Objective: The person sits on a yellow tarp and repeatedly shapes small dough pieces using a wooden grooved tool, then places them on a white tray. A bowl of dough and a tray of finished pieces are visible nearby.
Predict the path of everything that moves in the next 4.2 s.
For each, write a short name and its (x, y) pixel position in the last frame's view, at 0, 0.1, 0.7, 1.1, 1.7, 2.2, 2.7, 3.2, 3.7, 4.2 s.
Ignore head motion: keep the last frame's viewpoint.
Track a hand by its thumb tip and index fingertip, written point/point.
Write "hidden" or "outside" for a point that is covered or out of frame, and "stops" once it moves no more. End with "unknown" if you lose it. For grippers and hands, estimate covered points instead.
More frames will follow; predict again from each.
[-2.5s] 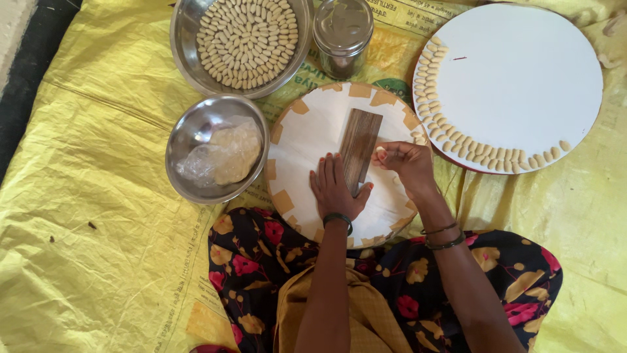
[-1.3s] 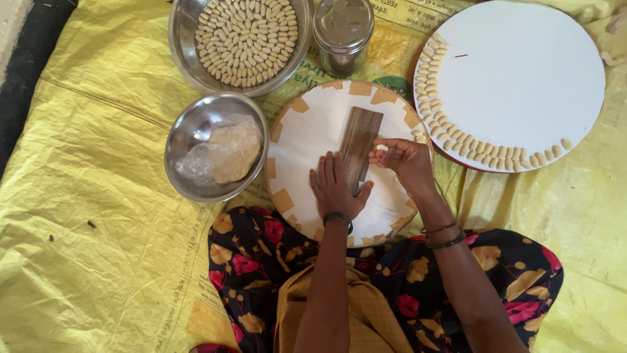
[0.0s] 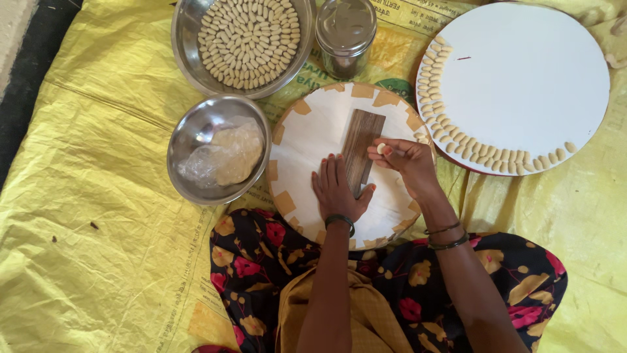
small dough piece: (381, 148) (381, 149) (385, 148) (386, 144) (386, 142) (387, 145) (390, 147) (390, 145) (389, 149) (361, 150)
right hand: (386, 150)/(378, 143) (383, 155)/(378, 145) (387, 148)/(382, 144) (384, 152)/(382, 137) (384, 151)/(381, 139) (384, 145)/(378, 137) (387, 148)/(385, 144) (391, 143)/(384, 139) (385, 146)/(384, 147) (364, 148)/(362, 145)

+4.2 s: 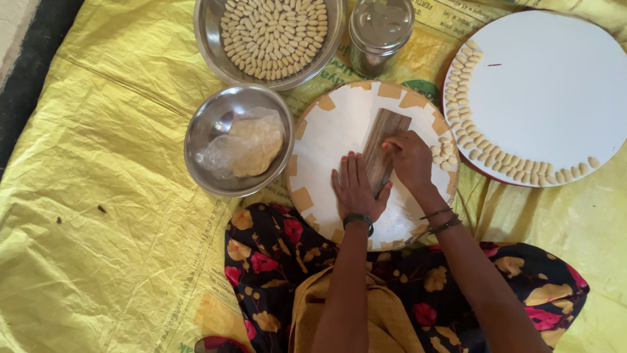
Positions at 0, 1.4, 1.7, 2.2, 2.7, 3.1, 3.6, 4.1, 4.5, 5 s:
small dough piece: (386, 147) (388, 142) (390, 138) (393, 132) (395, 128) (394, 125) (410, 113) (494, 49) (484, 31) (484, 35)
right hand: (389, 146)/(387, 143) (386, 137)/(399, 136) (388, 134)/(402, 132) (390, 127)/(405, 126) (396, 117)/(402, 114) (402, 124)/(399, 119) (413, 117)/(413, 109) (493, 49)/(493, 46) (485, 35)/(481, 32) (491, 42)/(482, 33)

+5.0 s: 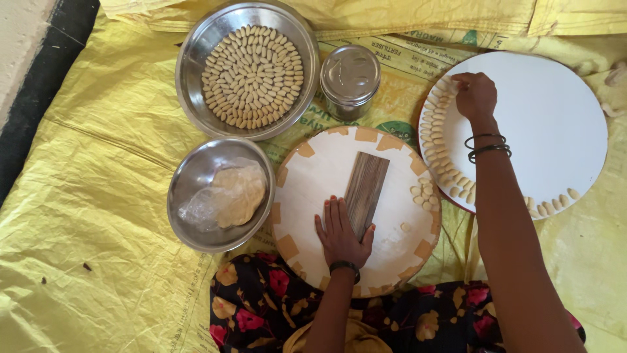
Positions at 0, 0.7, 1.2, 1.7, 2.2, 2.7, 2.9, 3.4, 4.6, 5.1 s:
small dough piece: hidden hidden hidden (425, 197) (396, 201) (365, 192) (363, 193) (365, 191) (372, 181) (376, 176)
right hand: (464, 86)/(454, 78) (459, 81)/(454, 74) (449, 164)/(443, 155) (422, 201)/(423, 196) (394, 202)/(398, 197) (365, 189)/(367, 186) (363, 191)/(366, 189) (362, 187)/(373, 183) (369, 175)/(381, 172) (372, 170)/(384, 167)

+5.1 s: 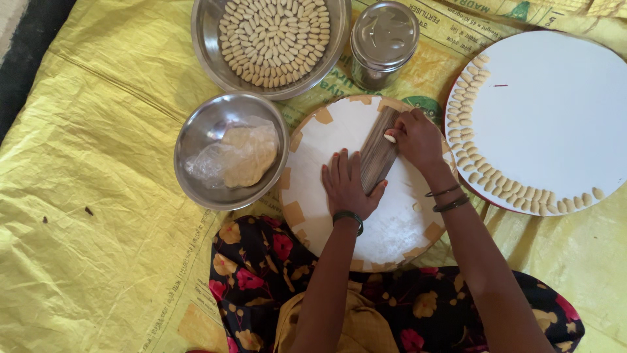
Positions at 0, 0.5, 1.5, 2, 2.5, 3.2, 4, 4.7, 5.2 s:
small dough piece: (390, 138) (393, 133) (497, 54) (487, 46) (488, 55) stops
small dough piece: hidden hidden hidden hidden hidden (444, 164) (386, 160) (378, 159) (381, 156)
right hand: (387, 132)/(401, 129) (404, 128)/(402, 123) (494, 55)/(497, 51) (491, 50)/(489, 44) (503, 76)/(493, 68) (442, 165)/(447, 166) (385, 157)/(387, 153) (377, 155)/(387, 153) (379, 150)/(393, 150)

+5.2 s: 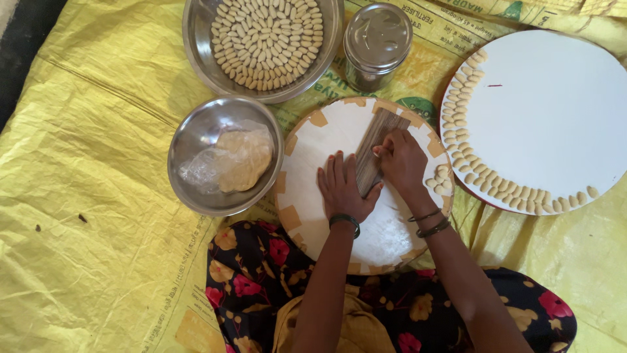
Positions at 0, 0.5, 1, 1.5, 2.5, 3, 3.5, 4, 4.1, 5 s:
small dough piece: (376, 153) (380, 148) (383, 142) (387, 137) (383, 136) (386, 130) (401, 125) (409, 115) (431, 97) (489, 49)
right hand: (375, 148)/(388, 147) (376, 143)/(391, 142) (380, 137)/(395, 135) (384, 130)/(399, 128) (382, 140)/(385, 129) (389, 135)/(389, 124) (419, 121)/(413, 108) (411, 121)/(410, 110) (432, 102)/(434, 92) (495, 43)/(494, 36)

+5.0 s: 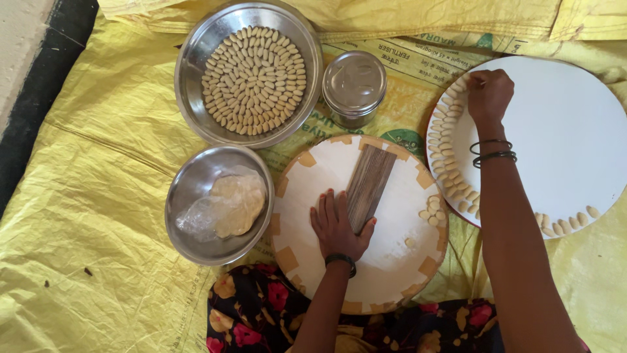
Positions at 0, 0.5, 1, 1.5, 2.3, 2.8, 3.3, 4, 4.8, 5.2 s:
small dough piece: hidden hidden hidden (434, 213) (369, 199) (364, 200) (367, 196) (373, 190) (377, 181) (379, 178)
right hand: (474, 81)/(472, 75) (486, 113)/(477, 106) (449, 204)/(446, 200) (434, 215)/(437, 211) (368, 195)/(370, 192) (362, 198)/(367, 194) (364, 192)/(378, 190) (369, 184)/(384, 182) (373, 176)/(389, 170) (375, 172)/(388, 166)

